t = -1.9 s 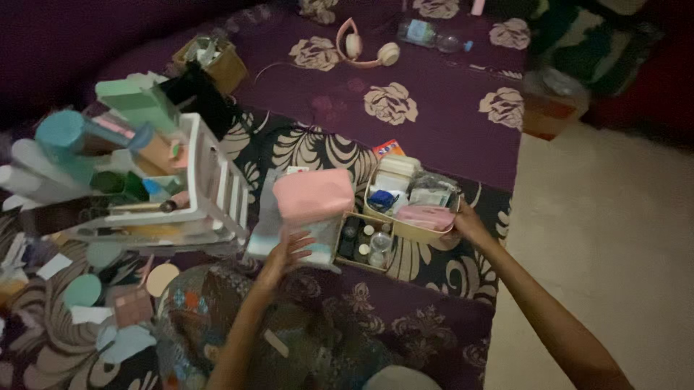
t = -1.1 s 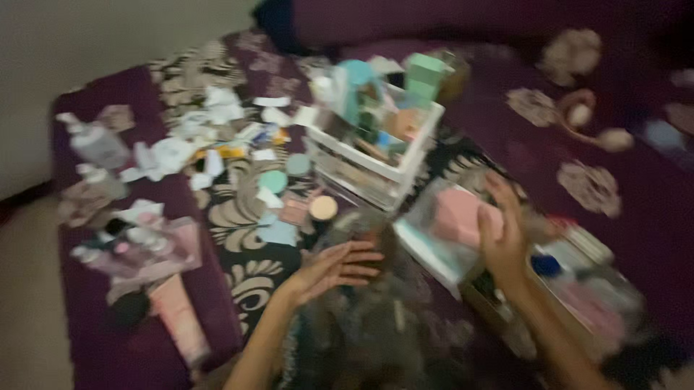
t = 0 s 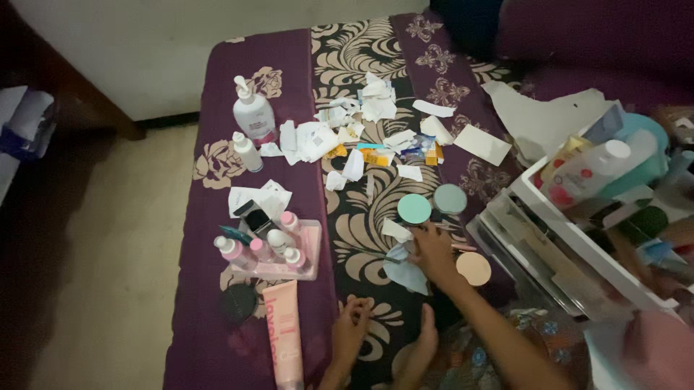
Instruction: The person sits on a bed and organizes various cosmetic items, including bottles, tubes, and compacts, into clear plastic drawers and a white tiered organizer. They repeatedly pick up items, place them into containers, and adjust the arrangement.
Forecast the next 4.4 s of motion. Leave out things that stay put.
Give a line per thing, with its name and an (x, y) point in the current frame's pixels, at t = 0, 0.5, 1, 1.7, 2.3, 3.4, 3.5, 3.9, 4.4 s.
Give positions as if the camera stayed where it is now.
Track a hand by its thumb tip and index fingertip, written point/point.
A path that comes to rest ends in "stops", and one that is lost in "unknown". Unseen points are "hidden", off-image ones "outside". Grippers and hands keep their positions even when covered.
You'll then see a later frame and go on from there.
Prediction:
pink eyeshadow palette: (425, 239) (425, 237) (417, 227) (405, 166) (418, 145) stops
mint green lidded jar: (414, 208) (414, 208) (421, 195) (425, 139) (430, 119) stops
light blue wrapper: (404, 270) (405, 267) (411, 261) (406, 192) (413, 164) stops
white paper scrap: (396, 231) (396, 231) (390, 226) (381, 196) (378, 200) (389, 161) stops
left hand: (369, 305)/(369, 302) (375, 291)/(368, 279) (369, 242)/(377, 223) (361, 192)/(359, 174) (351, 186)/(347, 179) (359, 208)/(354, 196) (361, 213)/(355, 201) stops
right hand: (410, 256)/(411, 226) (412, 257)/(429, 222) (411, 252)/(412, 215) (403, 189)/(402, 156) (388, 195)/(386, 173) (376, 204)/(368, 193) (375, 182)/(373, 175) (372, 162)/(375, 162) (432, 172)/(442, 166)

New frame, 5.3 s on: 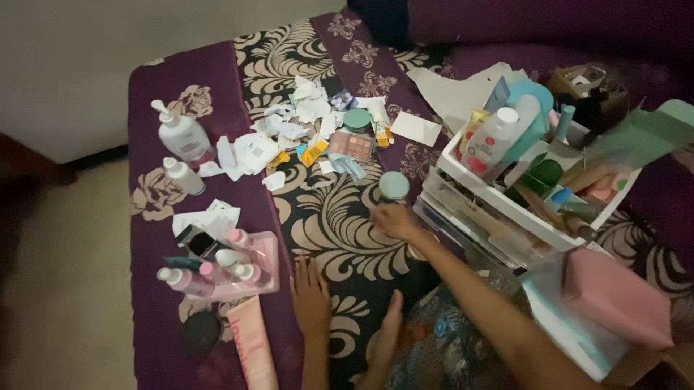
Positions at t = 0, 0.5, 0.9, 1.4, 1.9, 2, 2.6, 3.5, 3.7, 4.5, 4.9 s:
grey-blue lidded jar: (394, 185) (402, 166) stops
thin pink cosmetic pencil: hidden hidden hidden hidden hidden hidden (334, 304) (321, 310) (322, 310) (331, 312) (330, 308)
left hand: (321, 278)/(310, 260) (321, 290)/(311, 274) (321, 288)/(311, 273) (321, 286)/(310, 271) (321, 293)/(310, 279) (324, 299)/(313, 285) (337, 315)/(333, 303) (323, 313)/(324, 306) (321, 313)/(324, 307) (335, 312)/(335, 308) (329, 315)/(329, 306)
right hand: (376, 213)/(377, 214) (390, 205)/(389, 185) (399, 206)/(400, 183) (379, 205)/(381, 204) (406, 235)/(408, 232) (391, 235)/(394, 235) (343, 304)/(340, 298) (352, 290)/(358, 284) (353, 291)/(357, 284) (347, 300)/(351, 295) (348, 297)/(346, 293)

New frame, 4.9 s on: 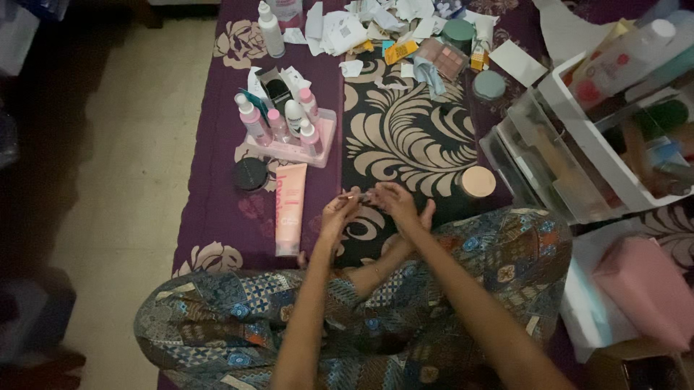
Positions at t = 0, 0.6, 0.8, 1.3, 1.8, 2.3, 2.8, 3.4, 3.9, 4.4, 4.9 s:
thin pink cosmetic pencil: (357, 195) (359, 190) (361, 191) (402, 157) hidden hidden hidden hidden hidden hidden hidden
slim brown makeup box: hidden hidden hidden hidden hidden hidden hidden hidden (653, 70) (390, 134) (398, 126)
left hand: (354, 200)/(356, 195) (345, 189)/(352, 194) (347, 191)/(351, 196) (336, 190)/(345, 190) (325, 196)/(335, 198) (326, 195)/(338, 200) (336, 197)/(342, 195) (338, 194)/(342, 194) (333, 197)/(340, 192) (334, 200)/(341, 199) (339, 199)/(343, 198)
right hand: (378, 190)/(376, 187) (378, 188)/(374, 188) (376, 188)/(372, 190) (413, 161)/(406, 163) (458, 115)/(451, 113) (442, 133)/(433, 134) (419, 157)/(415, 155) (500, 156)/(500, 143) (638, 67)/outside (412, 119)/(452, 74) (613, 27)/outside

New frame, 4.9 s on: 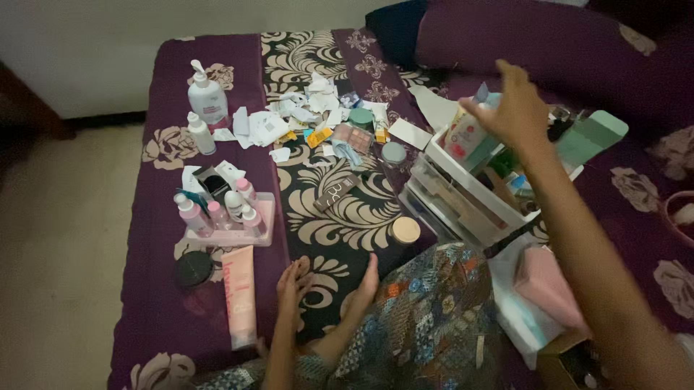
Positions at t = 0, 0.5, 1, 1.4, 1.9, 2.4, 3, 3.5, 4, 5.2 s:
bunch of cosmetic tubes and white bottle: (470, 132) (463, 134) (468, 125) (390, 142) (295, 209) (300, 190) stops
blue lidded jar: (500, 104) (500, 104) (500, 104) (500, 104) (500, 104) (500, 104) (485, 113) (475, 116) (479, 114) (491, 82)
left hand: (295, 264)/(299, 262) (294, 264)/(299, 262) (295, 261)/(299, 258) (298, 266)/(302, 261) (293, 267)/(297, 270) (293, 269)/(301, 263) (315, 265)/(318, 263) (461, 153)/(451, 133) (488, 143)/(467, 109) (474, 156)/(466, 130)
right hand: (462, 106)/(501, 63) (453, 122)/(465, 107) (463, 97)/(473, 90) (389, 117)/(390, 106) (287, 197)/(290, 187) (474, 96)/(498, 64) (472, 130)/(484, 96) (464, 140)/(475, 94) (476, 141)/(478, 100) (483, 108)/(486, 65)

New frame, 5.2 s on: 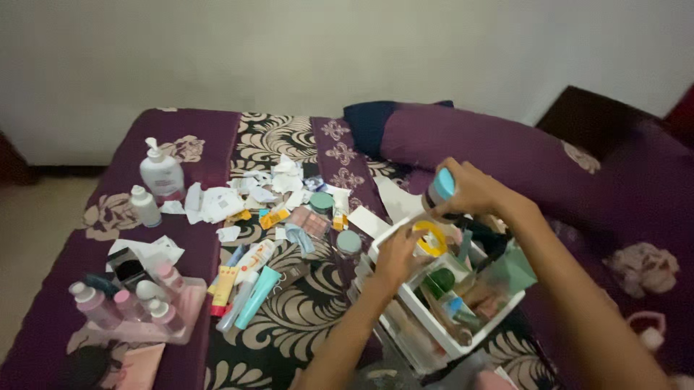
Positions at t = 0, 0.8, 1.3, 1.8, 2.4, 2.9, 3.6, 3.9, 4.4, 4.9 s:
blue lidded jar: (441, 191) (440, 190) (312, 274) (322, 276) (314, 266) (325, 256) stops
yellow lidded jar: (429, 239) (424, 234) (306, 300) (288, 291) (288, 283) stops
clear plastic drawer of small items: (407, 330) (407, 330) (407, 330) (407, 330) (407, 330) (407, 330) (407, 330) (408, 304) (403, 301) (395, 305)
left hand: (432, 258)/(425, 229) (410, 226)/(400, 210) (297, 295)/(288, 282) (282, 275)/(270, 262) (278, 276)/(264, 263) (318, 371)/(312, 345) (292, 366)/(298, 361) (293, 368)/(297, 364) (292, 367)/(298, 363) (294, 373)/(293, 364)
right hand: (434, 214)/(440, 172) (432, 222)/(438, 172) (309, 298)/(306, 259) (324, 285)/(325, 251) (312, 280)/(314, 253) (320, 307)/(325, 305) (353, 283)/(368, 275) (385, 294)/(406, 289) (384, 295)/(396, 288) (426, 330)/(424, 316)

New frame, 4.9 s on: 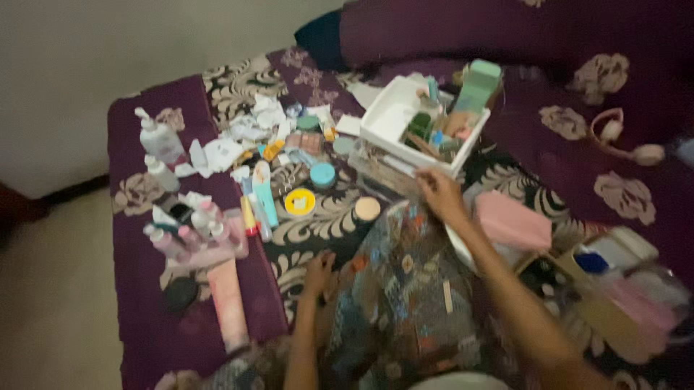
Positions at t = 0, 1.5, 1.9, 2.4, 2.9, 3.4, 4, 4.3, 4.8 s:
clear plastic drawer of small items: (393, 171) (401, 167) (395, 165) (404, 178) (395, 178) (379, 200) (318, 246) (309, 273) (299, 268)
left hand: (334, 256)/(331, 253) (327, 243)/(329, 245) (347, 217)/(345, 215) (388, 185)/(385, 187) (380, 181)/(380, 185) (358, 214)/(361, 214) (284, 243)/(293, 243) (275, 261)/(278, 280) (268, 261)/(253, 260)
right hand: (421, 182)/(417, 174) (404, 189)/(405, 180) (402, 190)/(401, 185) (413, 178)/(412, 171) (433, 164)/(436, 150) (439, 161)/(440, 145) (411, 185)/(409, 167) (364, 245)/(365, 245) (357, 218)/(357, 211)

